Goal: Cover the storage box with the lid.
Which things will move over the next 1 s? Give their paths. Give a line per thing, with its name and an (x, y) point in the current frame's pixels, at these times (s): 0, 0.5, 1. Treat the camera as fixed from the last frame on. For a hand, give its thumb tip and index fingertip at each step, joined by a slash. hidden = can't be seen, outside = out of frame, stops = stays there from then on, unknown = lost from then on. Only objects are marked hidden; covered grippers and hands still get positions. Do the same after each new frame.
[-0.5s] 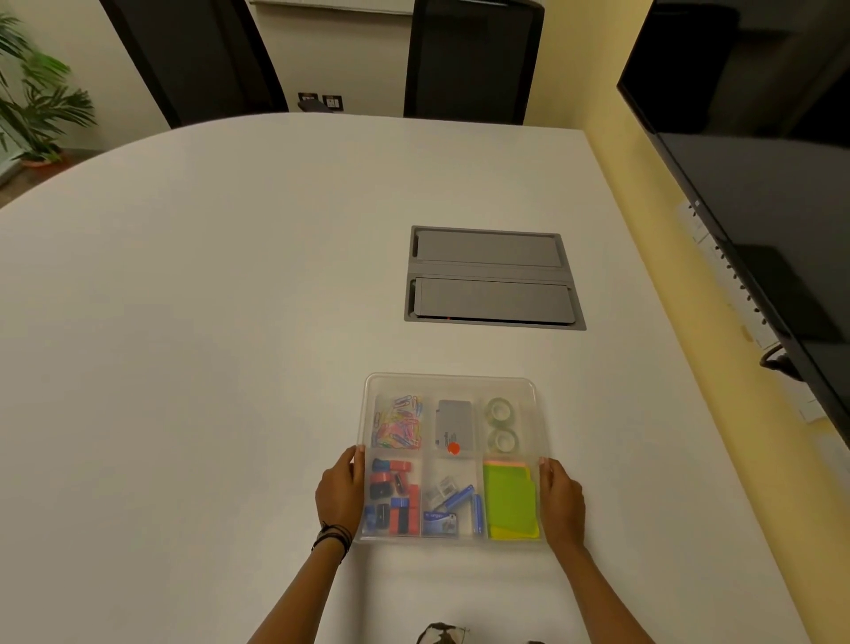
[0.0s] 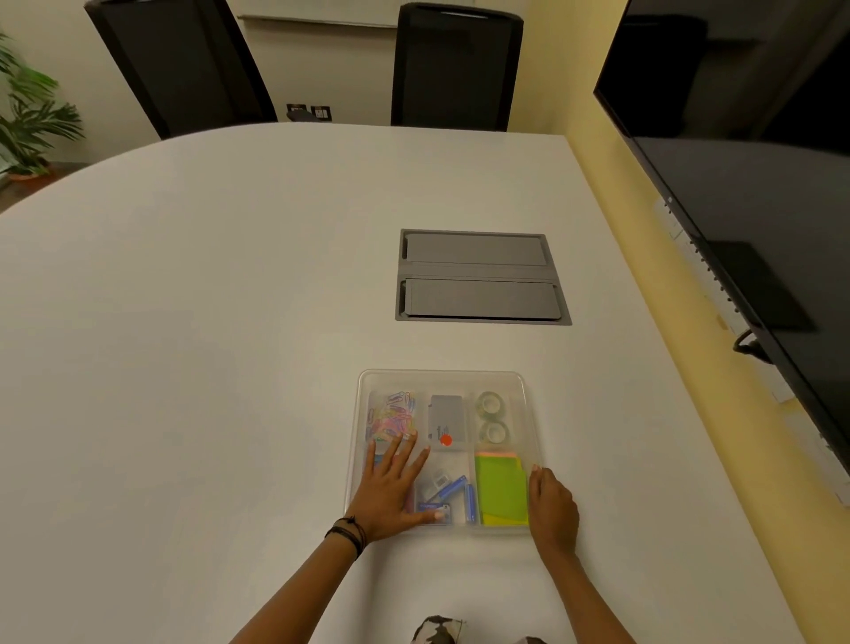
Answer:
left hand: (442, 513)/(427, 443) (447, 524)/(428, 444) (447, 535)/(429, 451)

